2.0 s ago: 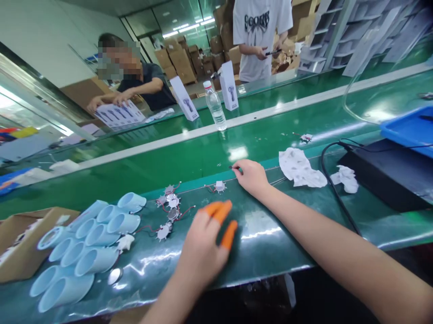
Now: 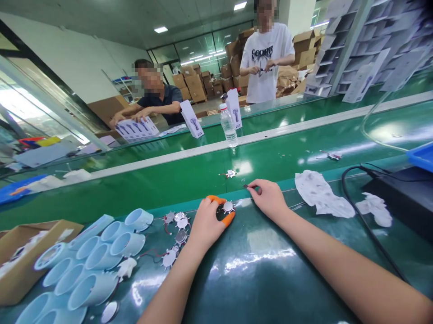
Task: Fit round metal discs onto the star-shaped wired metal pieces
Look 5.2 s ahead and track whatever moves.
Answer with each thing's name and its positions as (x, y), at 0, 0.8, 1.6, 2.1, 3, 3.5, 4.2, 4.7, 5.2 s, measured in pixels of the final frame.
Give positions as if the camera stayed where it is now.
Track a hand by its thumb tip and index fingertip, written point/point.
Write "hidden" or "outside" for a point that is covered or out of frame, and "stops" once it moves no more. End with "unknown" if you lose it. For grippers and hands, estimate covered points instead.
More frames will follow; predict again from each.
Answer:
small metal blade: (246, 185) (246, 187) (246, 187) (244, 189) (240, 206) (240, 217) stops
star-shaped wired metal piece: (228, 207) (233, 211) (229, 219) (231, 217) stops
round metal disc: (228, 206) (234, 210) (229, 217) hidden hidden hidden hidden hidden hidden
left hand: (232, 213)/(227, 205) (238, 221)/(230, 201) (230, 224)/(235, 215) (230, 221)/(228, 217) (232, 221)/(227, 222) (232, 223)/(230, 222) (232, 222)/(230, 213) (232, 223)/(230, 212) (229, 220)/(233, 215)
right hand: (250, 189)/(247, 189) (250, 188)/(248, 189) (250, 189)/(247, 189) (247, 191)/(246, 192) (242, 206)/(243, 206) (243, 219)/(242, 215) (238, 214)/(240, 211) (237, 214)/(239, 211) (241, 218)/(240, 214)

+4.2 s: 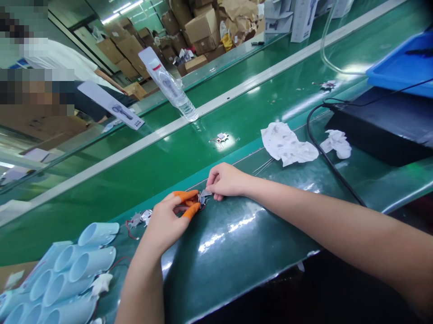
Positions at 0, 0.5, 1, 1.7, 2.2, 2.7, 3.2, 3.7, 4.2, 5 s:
small metal blade: (206, 193) (206, 193) (209, 193) (196, 178) (191, 181) (192, 180) (190, 181) (190, 182) (190, 183) (190, 187)
round metal disc: hidden hidden hidden (170, 186) (181, 187) (183, 188) (183, 188) (183, 188) (182, 189) (182, 192)
left hand: (200, 204)/(199, 194) (200, 204)/(199, 193) (198, 202)/(203, 195) (163, 191)/(174, 180) (176, 188)/(182, 179) (177, 189)/(183, 177) (177, 190)/(182, 178) (178, 190)/(183, 178) (178, 189)/(182, 180) (189, 190)/(188, 183)
right hand: (208, 193)/(208, 189) (207, 193)/(208, 189) (212, 196)/(209, 192) (197, 178)/(203, 174) (197, 184)/(197, 187) (197, 181)/(197, 183) (196, 183)/(194, 186) (195, 184)/(194, 187) (195, 185)/(194, 188) (194, 189)/(194, 191)

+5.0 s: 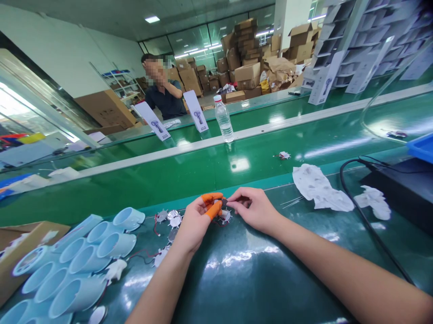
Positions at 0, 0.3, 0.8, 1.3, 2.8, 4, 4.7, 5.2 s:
small metal blade: (225, 201) (225, 199) (228, 212) (231, 212) hidden hidden hidden hidden
round metal disc: (217, 202) (210, 199) (201, 194) (202, 194) hidden hidden hidden hidden
star-shaped wired metal piece: (174, 219) (174, 219) (174, 219) (174, 219) (174, 219) (174, 227) (207, 218) (195, 224)
left hand: (225, 203)/(222, 196) (221, 202)/(214, 191) (206, 192)/(204, 187) (209, 193)/(206, 187) (261, 312)/(264, 270) (172, 227)/(182, 220) (196, 227)/(206, 224) (191, 228)/(188, 215)
right hand: (228, 204)/(228, 205) (228, 201)/(230, 202) (228, 212)/(231, 211) (231, 212)/(233, 212) (247, 191)/(244, 192) stops

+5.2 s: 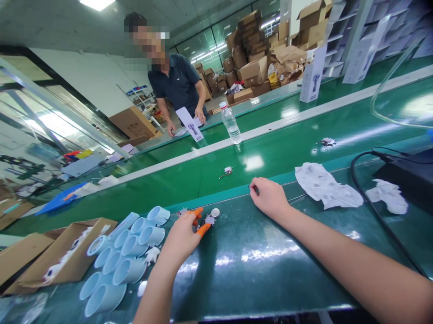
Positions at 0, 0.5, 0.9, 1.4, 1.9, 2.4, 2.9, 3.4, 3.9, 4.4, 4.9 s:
star-shaped wired metal piece: (210, 220) (228, 209) (224, 205) (226, 210) (230, 207) (233, 207) (227, 211) (227, 211) (227, 211) (231, 209) (233, 168)
round metal disc: hidden hidden hidden hidden hidden hidden (209, 192) outside hidden hidden hidden
left hand: (207, 223)/(203, 212) (232, 208)/(234, 197) (230, 205)/(231, 199) (229, 205)/(230, 198) (232, 207)/(235, 200) (233, 208)/(239, 203) (208, 192)/(212, 186) outside unknown
right hand: (255, 189)/(252, 191) (254, 188)/(252, 191) (244, 197)/(246, 198) (234, 201)/(238, 200) (236, 206)/(240, 203) (240, 210)/(241, 206) (242, 205)/(243, 203) (245, 194)/(247, 194) stops

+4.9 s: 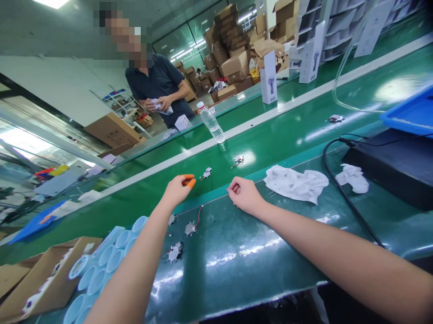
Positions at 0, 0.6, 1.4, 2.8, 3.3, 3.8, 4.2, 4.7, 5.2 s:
small metal blade: (228, 189) (228, 186) (231, 177) (232, 179) (230, 178) (227, 184) (227, 189) (226, 191) (224, 201)
star-shaped wired metal piece: (191, 229) (213, 197) (223, 202) (221, 208) (220, 205) (218, 209) (219, 208) (216, 207) (219, 205)
left hand: (197, 183)/(194, 180) (207, 206)/(211, 204) (228, 204)/(228, 195) (226, 214)/(228, 201) (223, 212)/(222, 202) (219, 211)/(223, 204) (218, 211)/(222, 207) (219, 210)/(221, 204) (221, 207)/(219, 203)
right hand: (230, 192)/(230, 193) (229, 185)/(232, 188) (232, 176)/(236, 179) (231, 178)/(236, 180) (230, 178)/(234, 179) (229, 183)/(230, 185) (228, 189)/(231, 191) (227, 192)/(229, 192) (227, 202)/(227, 200)

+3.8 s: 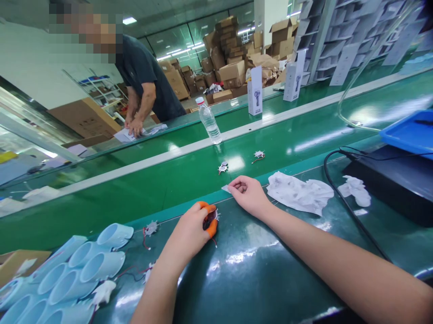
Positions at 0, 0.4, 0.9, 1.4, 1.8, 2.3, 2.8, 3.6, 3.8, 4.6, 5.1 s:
small metal blade: (226, 188) (226, 194) (224, 196) (221, 207) (220, 208) (220, 212) (221, 212) (215, 199) stops
round metal disc: hidden hidden hidden hidden hidden hidden (199, 201) (207, 204) stops
left hand: (214, 219)/(218, 211) (212, 220)/(218, 215) (215, 218)/(216, 211) (217, 215)/(214, 210) (216, 217)/(214, 208) (219, 216)/(218, 210) (203, 206)/(200, 194) (202, 203)/(208, 195) (204, 203)/(208, 193) stops
right hand: (228, 188)/(229, 189) (227, 195)/(229, 196) (225, 197)/(228, 198) (225, 210)/(225, 207) (220, 210)/(223, 208) (223, 214)/(222, 213) (224, 212)/(223, 211) (218, 201)/(217, 202) stops

